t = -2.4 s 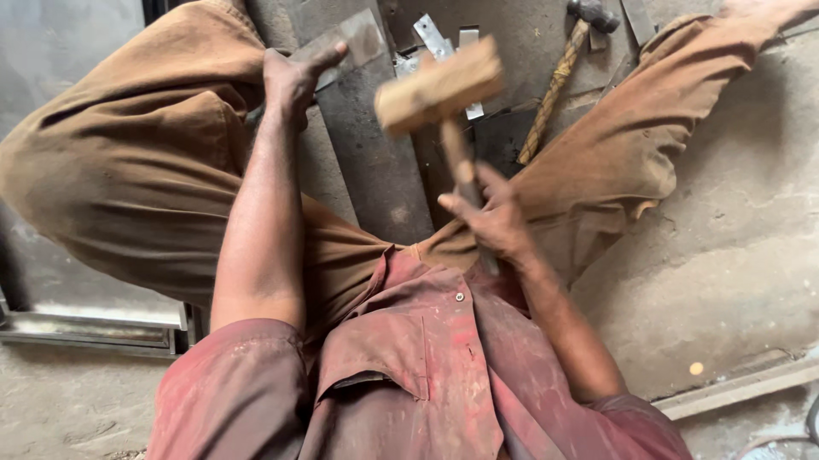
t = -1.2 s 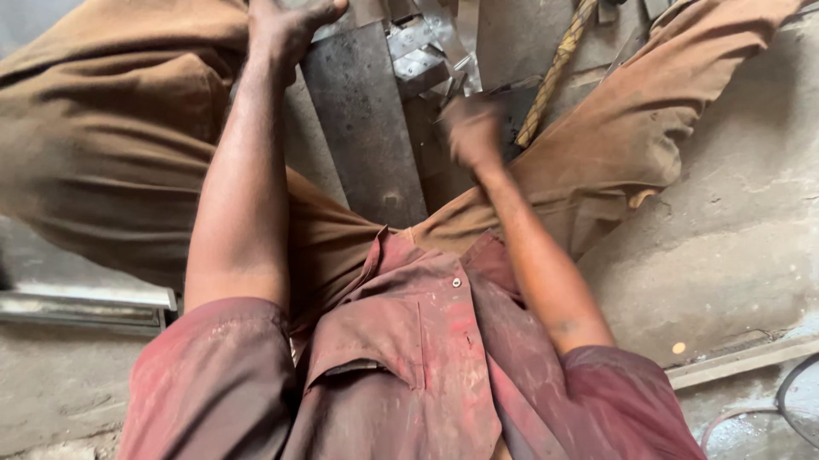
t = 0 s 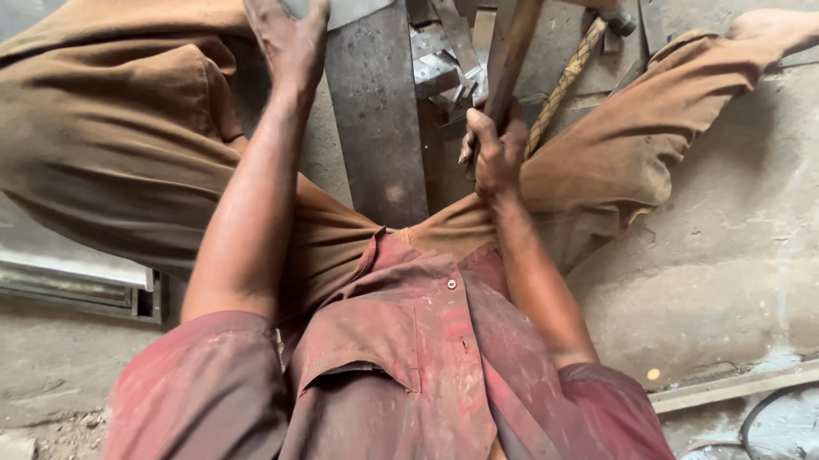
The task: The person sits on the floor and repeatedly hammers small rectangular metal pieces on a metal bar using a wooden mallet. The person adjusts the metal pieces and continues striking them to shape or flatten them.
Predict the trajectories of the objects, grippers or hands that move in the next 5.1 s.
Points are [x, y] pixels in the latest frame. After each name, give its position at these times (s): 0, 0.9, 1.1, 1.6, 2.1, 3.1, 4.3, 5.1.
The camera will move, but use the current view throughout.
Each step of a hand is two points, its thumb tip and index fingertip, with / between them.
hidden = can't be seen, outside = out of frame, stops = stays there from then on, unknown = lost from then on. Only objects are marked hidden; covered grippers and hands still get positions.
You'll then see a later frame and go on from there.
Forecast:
wooden mallet: [522, 32] [437, 34] [501, 22] [606, 62] [718, 39] [623, 94] [554, 53] [558, 74]
small rectangular metal plate: [348, 9] [348, 18] [353, 21] [352, 26] hidden hidden hidden hidden
left hand: [321, 5]/outside [314, 6]/[306, 12] [315, 10]/[307, 17] [314, 10]/[307, 21] unknown
right hand: [474, 109]/[481, 101] [424, 82]/[448, 71] [463, 79]/[463, 97] [436, 124]/[445, 111] [563, 90]/[547, 55] [454, 117]/[471, 105] [506, 128]/[502, 143] [509, 132]/[506, 147]

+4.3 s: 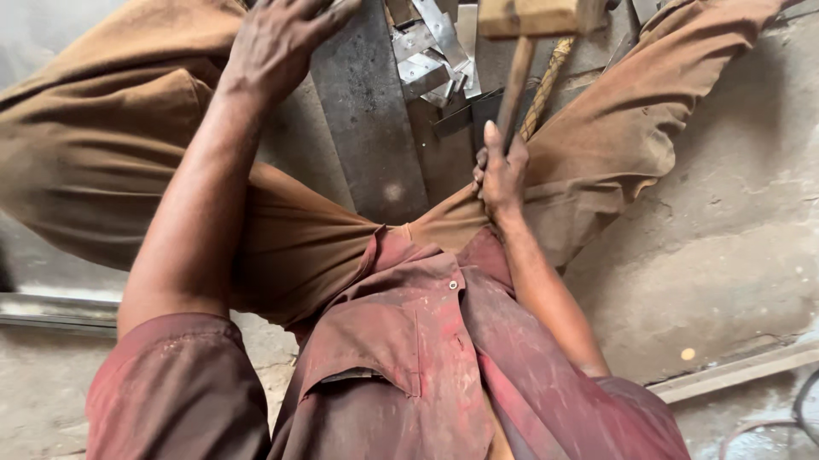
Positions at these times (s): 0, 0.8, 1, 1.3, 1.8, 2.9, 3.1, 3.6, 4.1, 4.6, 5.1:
wooden mallet: [526, 45] [530, 63] [535, 63] [533, 70] [695, 105] [710, 129] [696, 124] [671, 100] [543, 49] [645, 21] [671, 52]
small rectangular metal plate: hidden hidden [363, 29] [339, 12] [352, 33] [361, 38] [360, 33] [359, 35] [335, 30] [312, 25] hidden
right hand: [489, 124]/[490, 139] [495, 128]/[496, 143] [499, 125]/[500, 140] [499, 127]/[503, 144] [637, 120]/[635, 120] [626, 85]/[623, 101] [576, 84]/[581, 93] [611, 67]/[607, 82] [481, 110]/[492, 117] [512, 76]/[520, 78] [450, 104]/[462, 90]

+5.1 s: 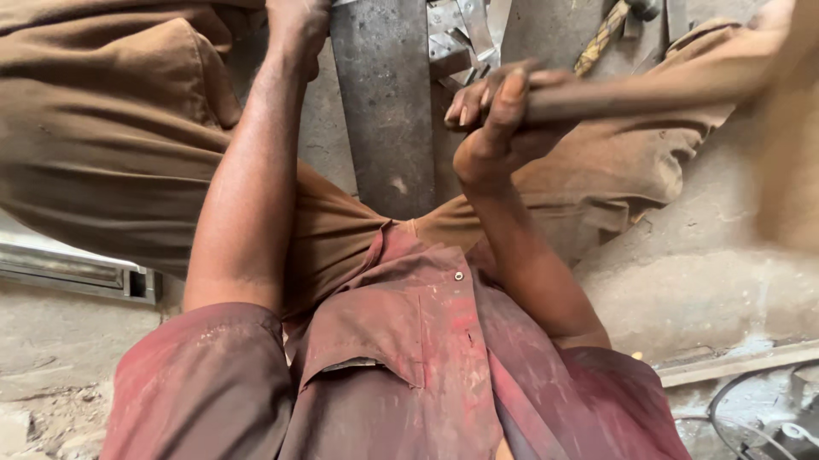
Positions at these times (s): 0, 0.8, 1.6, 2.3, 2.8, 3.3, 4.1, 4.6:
wooden mallet: [717, 87] outside outside outside [445, 19] [412, 178] stops
left hand: outside/[321, 1] outside/[326, 10] [330, 2]/[326, 21] outside/[318, 11] outside outside outside outside
right hand: [487, 107]/[499, 93] [483, 79]/[503, 56] [492, 87]/[493, 72] [456, 88]/[467, 82] [458, 94]/[482, 93] [479, 226]/[487, 225] outside outside

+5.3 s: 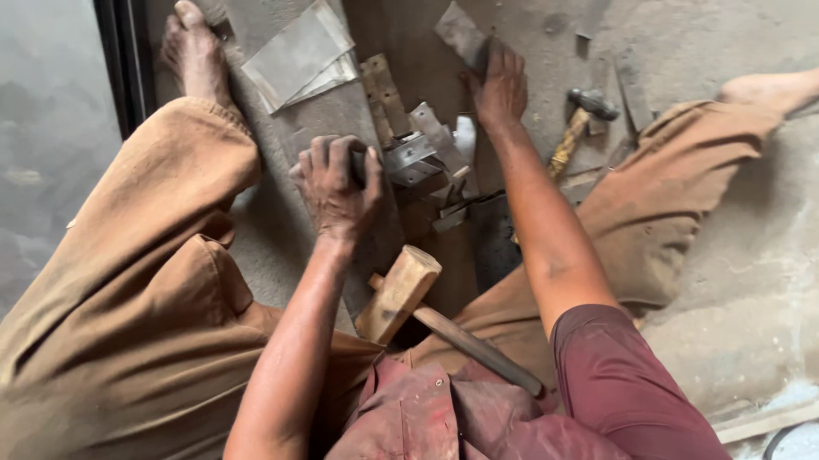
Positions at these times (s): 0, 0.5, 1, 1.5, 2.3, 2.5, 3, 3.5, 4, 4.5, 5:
wooden mallet: [417, 310] [417, 310] [435, 276] [443, 193] [469, 190] [496, 214] [416, 244] [532, 211] [541, 217] [579, 234] [733, 338]
small rectangular metal plate: [463, 36] [416, 90] [365, 150] [363, 153] [347, 133] [348, 119] [351, 88] [369, 145] [367, 130] [369, 131] [367, 139]
left hand: [374, 156]/[360, 147] [380, 137]/[373, 126] [354, 149]/[311, 132] [349, 149]/[322, 145] [315, 143]/[307, 124] [320, 128]/[302, 120] [327, 119]/[324, 107] [356, 140]/[357, 117] [386, 137]/[288, 85] [379, 135]/[319, 77] [338, 95]/[336, 83]
right hand: [471, 77]/[497, 43] [446, 123]/[445, 127] [458, 317]/[474, 287] [442, 233]/[472, 195] [459, 244]/[486, 210] [476, 278]/[506, 247] [440, 274]/[451, 242] [488, 271]/[498, 267] [495, 275]/[503, 270] [516, 285]/[529, 269] [530, 249]/[543, 240]

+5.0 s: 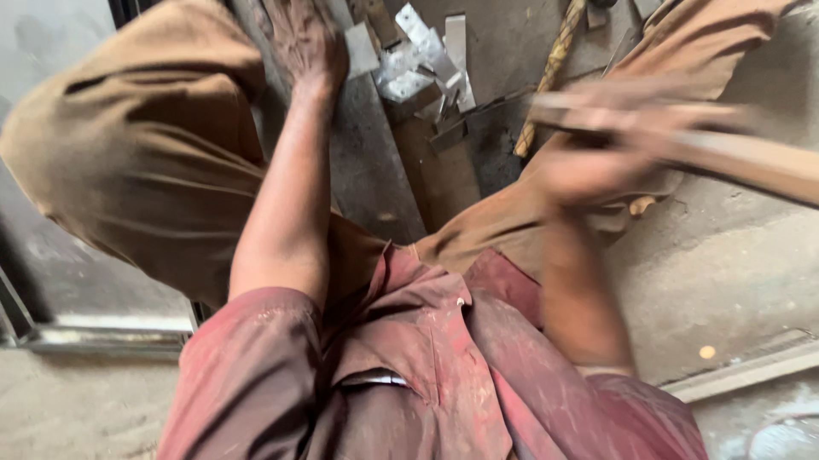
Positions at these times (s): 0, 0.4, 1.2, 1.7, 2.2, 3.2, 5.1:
wooden mallet: [755, 160] [687, 49] [452, 44] [527, 35] [456, 41] [607, 17] [508, 40]
small rectangular metal plate: [348, 54] [342, 59] [337, 51] [334, 46] [311, 45] hidden hidden
right hand: [507, 120]/[524, 112] [579, 104]/[589, 105] [477, 107]/[491, 106] [476, 111]/[491, 108] [431, 116]/[438, 105] [521, 96]/[528, 95] [468, 129]/[481, 113]

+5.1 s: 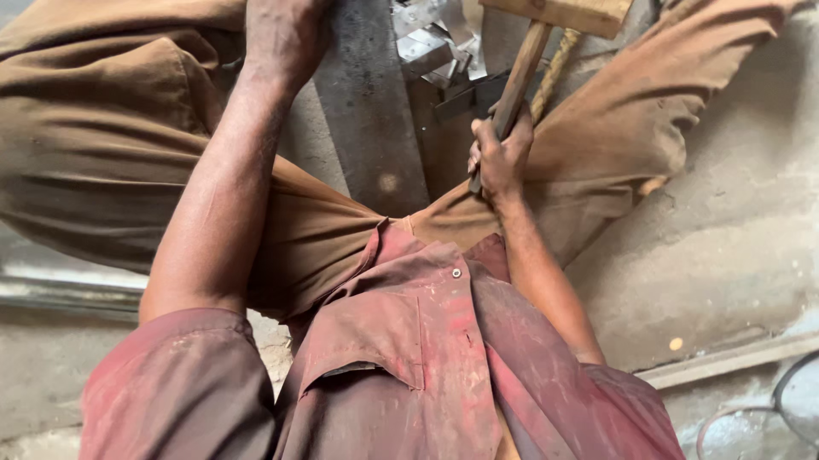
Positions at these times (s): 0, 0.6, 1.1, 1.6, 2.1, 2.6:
wooden mallet: [537, 36] [477, 44] [403, 37] [480, 11] outside [723, 59]
left hand: [327, 8]/[327, 3] [330, 13]/[316, 14] [328, 18]/[326, 32] [326, 12]/[326, 27] [325, 1]/[325, 20] outside/[327, 11]
right hand: [481, 122]/[496, 108] [405, 125]/[413, 104] [397, 98]/[429, 73] [456, 62]/[461, 73] [507, 53]/[495, 30] [508, 89]/[501, 79]

